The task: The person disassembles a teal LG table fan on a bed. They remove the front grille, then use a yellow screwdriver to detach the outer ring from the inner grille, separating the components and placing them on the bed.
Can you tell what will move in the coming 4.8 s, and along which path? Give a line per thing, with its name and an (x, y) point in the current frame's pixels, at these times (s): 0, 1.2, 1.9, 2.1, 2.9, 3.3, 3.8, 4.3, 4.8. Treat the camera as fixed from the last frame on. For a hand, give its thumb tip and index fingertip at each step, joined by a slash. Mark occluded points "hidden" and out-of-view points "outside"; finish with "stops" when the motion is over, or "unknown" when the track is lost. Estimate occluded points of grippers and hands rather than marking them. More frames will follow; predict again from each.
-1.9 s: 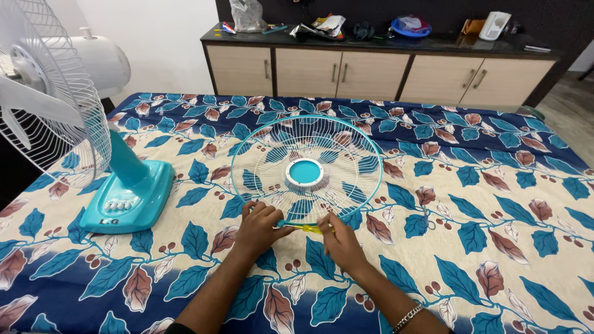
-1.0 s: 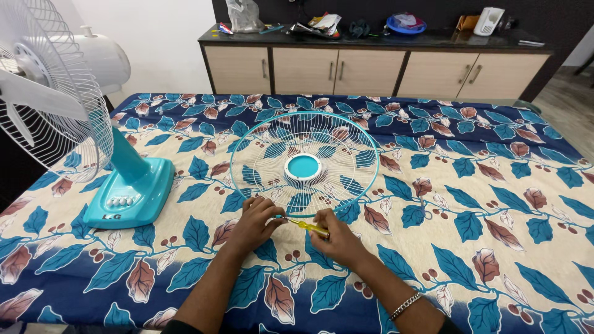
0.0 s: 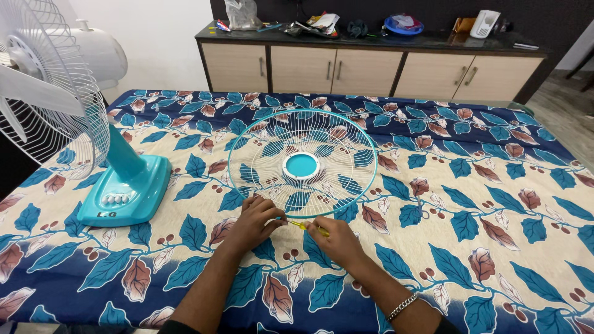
yellow screwdriver: (306, 226) (308, 225) (308, 227) (308, 225) (321, 211) (319, 228) (299, 226) (308, 217) (364, 186)
left hand: (285, 225)/(284, 220) (284, 224)/(283, 213) (286, 226)/(286, 214) (286, 226)/(286, 214) (279, 218)/(280, 207) (282, 222)/(284, 210) (278, 218)/(279, 206) (275, 217)/(277, 209) (279, 222)/(278, 208)
right hand: (305, 227)/(312, 231) (306, 228)/(315, 227) (306, 230)/(312, 224) (309, 233)/(308, 226) (316, 217)/(322, 215) (308, 225)/(303, 227) (302, 238)/(295, 226) (310, 224)/(312, 219) (362, 196)/(365, 174)

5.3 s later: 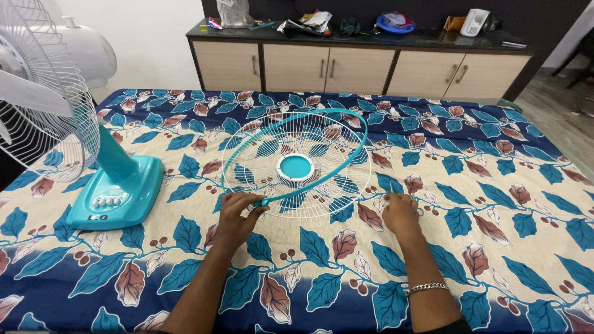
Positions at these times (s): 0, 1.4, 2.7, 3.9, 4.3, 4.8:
teal plastic grille ring: (295, 156) (283, 116) (302, 160) (295, 154) stops
white wire front grille with teal hub: (296, 167) (408, 134) (462, 169) stops
yellow screwdriver: (391, 190) (391, 202) (390, 200) (300, 202) stops
left hand: (267, 209)/(264, 199) (271, 211)/(271, 202) (275, 204)/(275, 193) (252, 184)/(248, 176) (258, 188)/(256, 184) (260, 189)/(257, 185)
right hand: (387, 208)/(387, 198) (408, 187)/(408, 180) (392, 209)/(399, 207) (302, 208)/(298, 197) (300, 208)/(298, 198) (297, 209)/(296, 199)

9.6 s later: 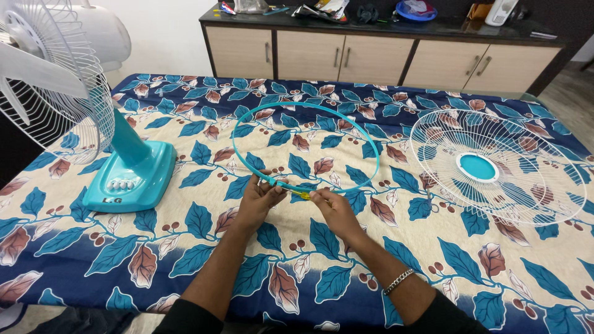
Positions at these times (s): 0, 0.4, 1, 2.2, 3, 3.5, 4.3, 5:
left hand: (278, 187)/(272, 172) (279, 187)/(272, 172) (280, 188)/(273, 172) (281, 187)/(274, 173) (271, 180)/(270, 170) stops

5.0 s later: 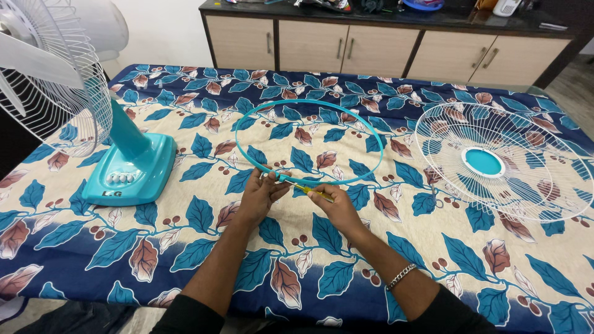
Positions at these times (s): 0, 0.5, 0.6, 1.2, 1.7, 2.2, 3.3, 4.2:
left hand: (271, 172)/(273, 170) (280, 180)/(272, 168) stops

